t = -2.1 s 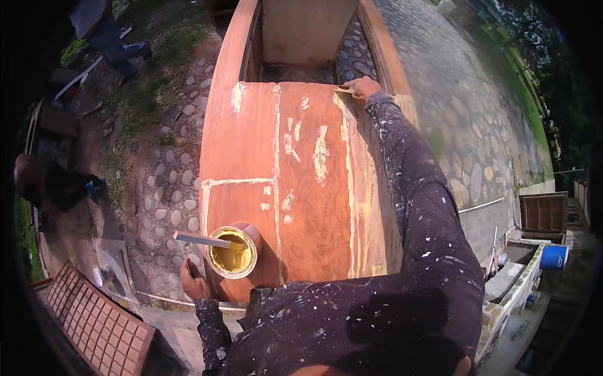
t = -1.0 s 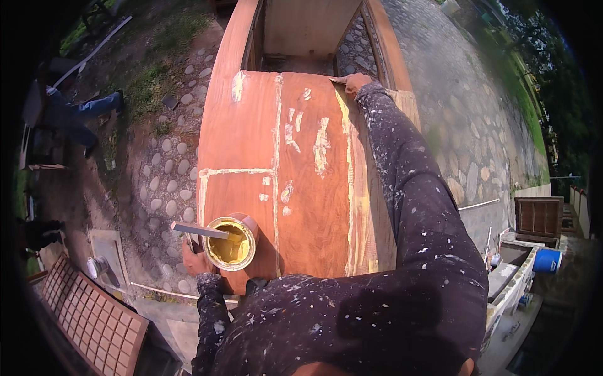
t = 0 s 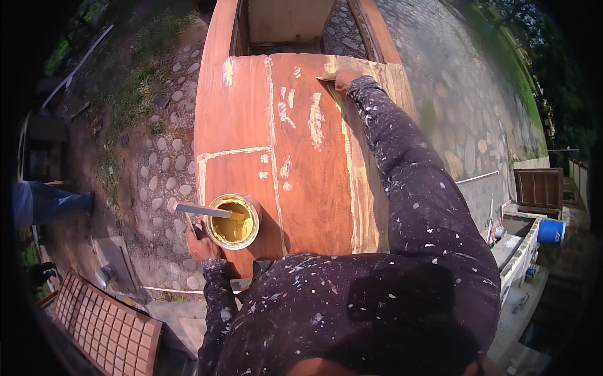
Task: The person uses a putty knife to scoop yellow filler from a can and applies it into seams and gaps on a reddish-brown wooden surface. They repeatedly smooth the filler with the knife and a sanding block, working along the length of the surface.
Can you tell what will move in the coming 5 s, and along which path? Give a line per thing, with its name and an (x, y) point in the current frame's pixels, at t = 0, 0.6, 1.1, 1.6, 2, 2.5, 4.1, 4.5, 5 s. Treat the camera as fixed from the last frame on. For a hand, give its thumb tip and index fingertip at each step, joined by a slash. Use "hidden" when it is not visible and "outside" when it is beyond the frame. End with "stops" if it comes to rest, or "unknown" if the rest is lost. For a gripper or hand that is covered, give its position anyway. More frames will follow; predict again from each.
flat metal scraper blade: (326, 82) (356, 168) (337, 120) (357, 190) (337, 130) (351, 199) (359, 152) (358, 111) (350, 140)
black-handled putty knife: (194, 225) (196, 221) (195, 226) (197, 223) (195, 225) (197, 207) (182, 248) (186, 259) (172, 263)
left hand: (203, 239)/(190, 225) (201, 233)/(196, 222) (202, 235)/(192, 223) (202, 232)/(194, 221) (200, 230)/(193, 221) (205, 225)/(196, 217) (193, 256)/(192, 257) (201, 269)/(199, 269) (191, 266)/(189, 265)
right hand: (340, 87)/(320, 77) (366, 173)/(358, 163) (348, 128)/(339, 122) (368, 198)/(361, 181) (349, 139)/(341, 133) (364, 207)/(357, 197) (368, 162)/(362, 146) (369, 120)/(357, 104) (360, 148)/(345, 131)

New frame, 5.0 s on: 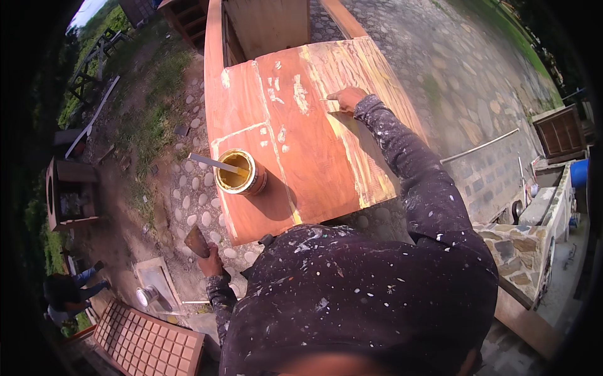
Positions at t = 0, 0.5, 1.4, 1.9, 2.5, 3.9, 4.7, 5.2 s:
flat metal scraper blade: (334, 103) (330, 107) (340, 106) (356, 152) (335, 167) (273, 184) (310, 159) (348, 153)
black-handled putty knife: (198, 243) (183, 225) (183, 229) (168, 172) (158, 136) (178, 138) (179, 146) (171, 224)
flat stirring stick: (215, 164) (215, 164) (215, 164) (215, 164) (215, 164) (211, 170) (213, 169) (212, 183)
left hand: (215, 245)/(214, 245) (199, 220)/(201, 220) (198, 230)/(198, 229) (178, 160)/(176, 163) (181, 133)/(183, 134) (192, 147)/(190, 148) (201, 157)/(195, 156) (187, 215)/(186, 210)
right hand: (344, 107)/(328, 98) (336, 114)/(333, 110) (348, 107)/(337, 103) (360, 147)/(357, 144) (344, 154)/(334, 148) (278, 166)/(268, 163) (313, 144)/(303, 141) (359, 153)/(345, 147)

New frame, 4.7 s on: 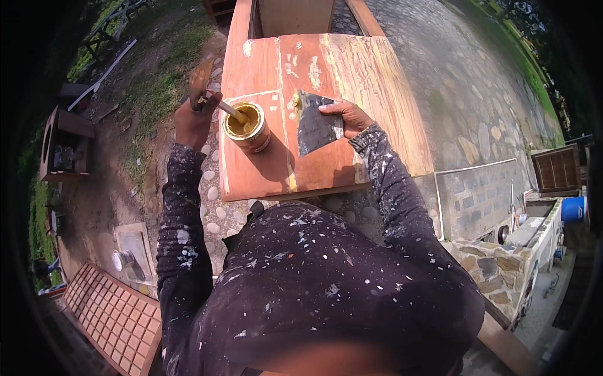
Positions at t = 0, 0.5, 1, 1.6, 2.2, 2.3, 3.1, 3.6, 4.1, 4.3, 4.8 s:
flat metal scraper blade: (317, 122) (350, 133) (351, 131) (362, 186) (353, 89) (355, 84) (339, 113) (354, 175) (333, 179) (299, 141) (303, 71)
black-handled putty knife: (200, 83) (168, 160) (182, 156) (178, 153) (189, 173) (189, 180) (228, 170) (230, 164) (252, 168) (267, 145) (247, 83)
flat stirring stick: (226, 108) (222, 124) stops
left hand: (218, 96)/(211, 97) (187, 152)/(187, 151) (202, 153)/(202, 149) (198, 153)/(199, 150) (201, 182)/(198, 174) (205, 190)/(199, 180) (239, 184)/(235, 168) (240, 180)/(240, 161) (251, 178)/(254, 179) (265, 151)/(271, 160) (238, 87)/(250, 101)
right hand: (322, 108)/(313, 106) (360, 134)/(348, 127) (357, 134)/(350, 128) (361, 198)/(361, 185) (361, 94)/(360, 84) (361, 84)/(362, 76) (352, 120)/(341, 115) (364, 183)/(356, 174) (345, 198)/(338, 182) (315, 170)/(289, 159) (327, 84)/(304, 67)

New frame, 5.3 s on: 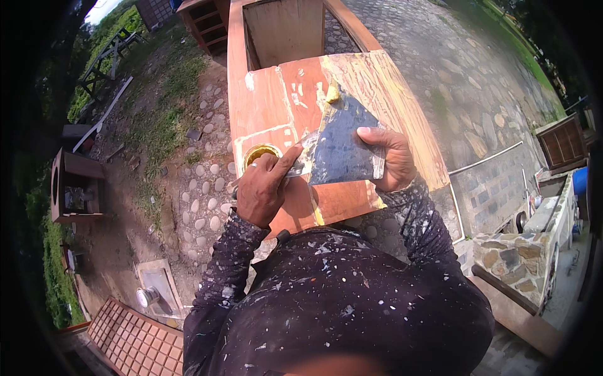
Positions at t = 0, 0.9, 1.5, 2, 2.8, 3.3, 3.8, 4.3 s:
flat metal scraper blade: (345, 141) (318, 61) (320, 60) (338, 75) (333, 59) (329, 60) (341, 87) (325, 150)
black-handled putty knife: (301, 159) (238, 211) (236, 212) (239, 212) (236, 214) (236, 211) (236, 214) (222, 204)
left hand: (281, 174)/(292, 146) (251, 213)/(234, 212) (257, 214)/(236, 213) (262, 211)/(237, 210) (250, 212)/(237, 212) (247, 215)/(237, 214) (248, 212)/(234, 210) (234, 213)/(232, 211)
right hand: (363, 128)/(345, 118) (329, 63)/(320, 61) (330, 66)/(319, 62) (350, 78)/(336, 73) (342, 60)/(334, 58) (332, 61)/(332, 62) (349, 85)/(339, 82) (319, 132)/(306, 132)

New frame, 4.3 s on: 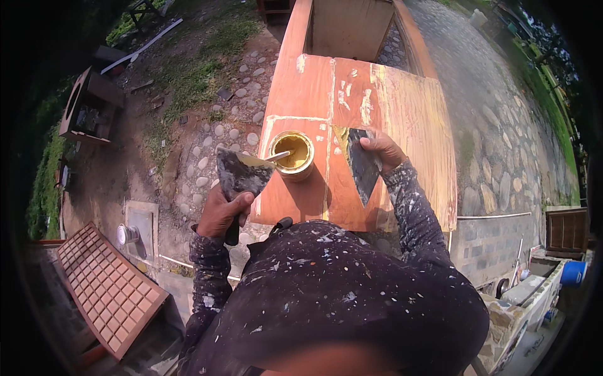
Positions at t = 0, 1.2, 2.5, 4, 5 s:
flat metal scraper blade: (359, 162) (313, 154) (333, 188) (368, 187) (365, 179)
black-handled putty knife: (240, 179) (274, 156) (234, 134) (294, 121) (292, 122)
flat stirring stick: (277, 157) hidden (276, 148) stops
left hand: (251, 193)/(247, 189) (271, 156)/(274, 166) (256, 140)/(256, 141) (288, 134)/(271, 134) (289, 133)/(264, 139)
right hand: (360, 142)/(346, 136) (329, 173)/(320, 159) (342, 179)/(336, 175) (382, 186)/(380, 179) (378, 173)/(375, 163)

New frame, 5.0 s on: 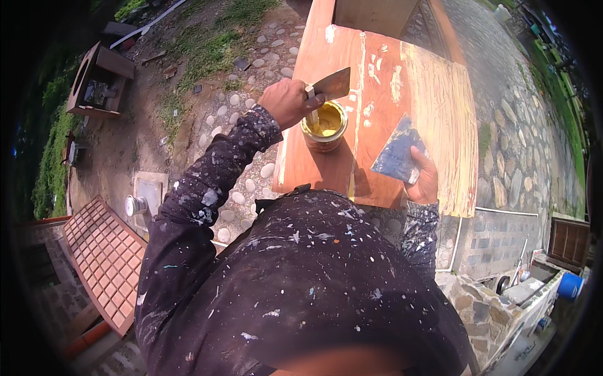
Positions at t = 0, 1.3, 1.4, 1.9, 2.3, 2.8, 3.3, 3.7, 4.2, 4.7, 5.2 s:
flat metal scraper blade: (399, 153) (405, 138) (423, 109) (411, 106) (405, 116) (410, 185) (417, 145) (397, 106) (401, 193) (404, 208) (389, 152)
black-handled putty knife: (330, 86) (298, 68) (266, 56) (205, 152) (232, 136) (256, 122) (240, 133) (242, 143) (259, 119) (305, 159) (354, 134)
flat stirring stick: (313, 108) (315, 92) stops
left hand: (326, 97)/(297, 102) (311, 79)/(293, 70) (269, 64)/(266, 71) (199, 151)/(214, 161) (223, 140)/(236, 153) (248, 127)/(253, 140) (233, 137)/(243, 145) (235, 146)/(244, 163) (247, 119)/(254, 138) (296, 155)/(304, 157) (346, 135)/(345, 151)
right hand: (412, 148)/(408, 138) (418, 132)/(410, 122) (426, 118)/(422, 111) (424, 113)/(414, 103) (412, 126)/(407, 120) (406, 195)/(406, 183) (421, 155)/(413, 138) (407, 119)/(397, 107) (408, 201)/(401, 190) (403, 224)/(406, 207) (399, 180)/(378, 159)

